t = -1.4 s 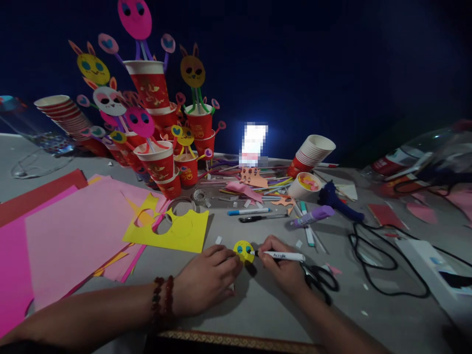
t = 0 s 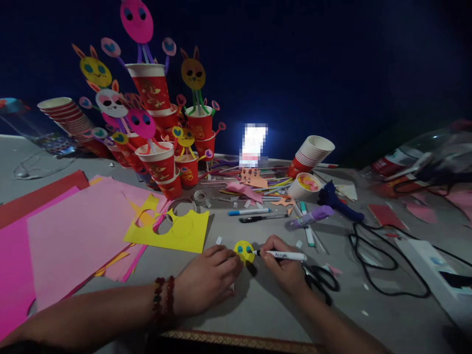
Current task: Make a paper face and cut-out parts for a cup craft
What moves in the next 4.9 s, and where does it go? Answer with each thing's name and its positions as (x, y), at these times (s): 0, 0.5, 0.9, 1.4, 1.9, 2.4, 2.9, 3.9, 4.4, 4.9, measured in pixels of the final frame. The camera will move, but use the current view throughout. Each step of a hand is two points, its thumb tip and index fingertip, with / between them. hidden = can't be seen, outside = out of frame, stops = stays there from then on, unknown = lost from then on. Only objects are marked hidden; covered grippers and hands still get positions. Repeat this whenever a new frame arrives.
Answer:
white acrylic marker: (283, 255) (284, 254) (285, 254) (285, 251) (274, 256) stops
right hand: (264, 251)/(266, 259) (265, 250)/(267, 259) (265, 248)/(268, 258) (262, 245)/(265, 248) (253, 251)/(258, 260) (252, 252)/(257, 261) (253, 252)/(257, 261) stops

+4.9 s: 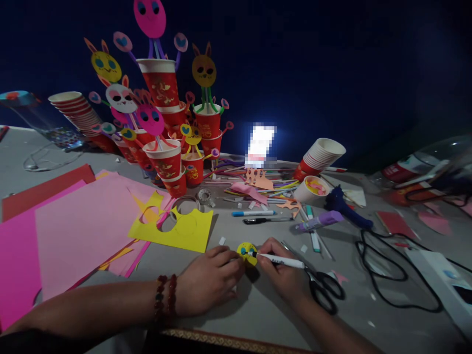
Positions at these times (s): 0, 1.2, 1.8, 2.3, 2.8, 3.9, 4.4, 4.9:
white acrylic marker: (280, 260) (276, 260) (277, 260) (278, 260) (278, 259) (278, 259) (292, 258) (302, 253)
right hand: (260, 253)/(262, 262) (258, 254)/(261, 264) (258, 253)/(262, 262) (260, 252)/(263, 261) (259, 253)/(263, 263) (260, 253)/(263, 262) (269, 248)/(271, 253) (278, 241)/(282, 244)

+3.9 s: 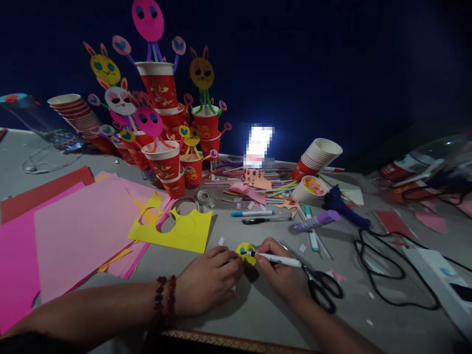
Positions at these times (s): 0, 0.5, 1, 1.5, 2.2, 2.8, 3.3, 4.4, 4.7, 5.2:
white acrylic marker: (277, 259) (289, 256) (295, 250) (293, 280) (275, 321) (259, 316) (273, 289) (234, 205) stops
round yellow paper face: (246, 253) (246, 253) (246, 253) (246, 253) (246, 253) (246, 253) (246, 253) (247, 255) (230, 238) (221, 228)
left hand: (238, 297)/(246, 270) (238, 296)/(247, 269) (239, 296)/(248, 271) (237, 273)/(229, 273) (246, 328)/(228, 303) (245, 351)/(239, 311) (257, 300)/(235, 285) (255, 280)/(259, 255) (231, 250)/(237, 237) (268, 186)/(270, 177)
right hand: (259, 252)/(261, 262) (268, 247)/(270, 253) (277, 240)/(280, 243) (270, 276)/(276, 284) (253, 327)/(246, 336) (246, 334)/(226, 304) (257, 305)/(240, 251) (297, 253)/(284, 245) (293, 253)/(279, 245) (279, 248)/(268, 243)

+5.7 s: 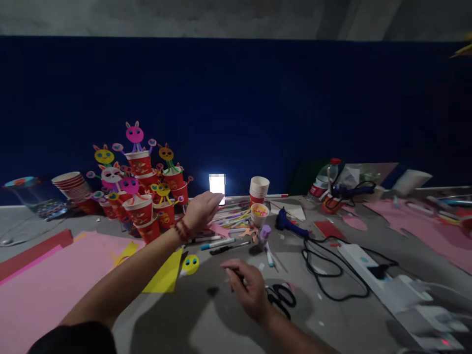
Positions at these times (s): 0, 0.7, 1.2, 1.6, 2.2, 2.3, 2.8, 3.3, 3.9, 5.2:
peach paper scrap with oval holes: (226, 242) (227, 301) (220, 302) (220, 302) (220, 302) (220, 302) (221, 302) (218, 293) stops
black gel pen: (229, 248) (229, 248) (221, 253) (237, 271) (279, 301) (287, 307) (274, 321) (249, 300) (250, 302) (249, 305)
black pen cap: hidden hidden hidden (217, 273) (194, 292) (214, 269) (231, 245) stops
left hand: (219, 206)/(225, 200) (226, 333)/(230, 310) (194, 283)/(186, 298) (208, 275)/(201, 278) (191, 298)/(186, 305) (210, 274)/(205, 274) (210, 297)/(217, 290) outside/(220, 312) stops
right hand: (231, 272)/(222, 270) (244, 254)/(236, 250) (228, 253)/(226, 254) (225, 282)/(222, 270) unknown

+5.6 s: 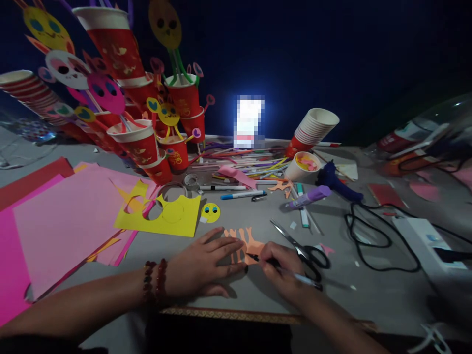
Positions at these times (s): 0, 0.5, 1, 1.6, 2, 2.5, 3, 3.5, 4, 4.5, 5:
right hand: (263, 259)/(266, 269) (267, 264)/(269, 274) (270, 262)/(272, 275) (265, 251)/(264, 252) (268, 252)/(269, 261) (264, 253)/(266, 263) stops

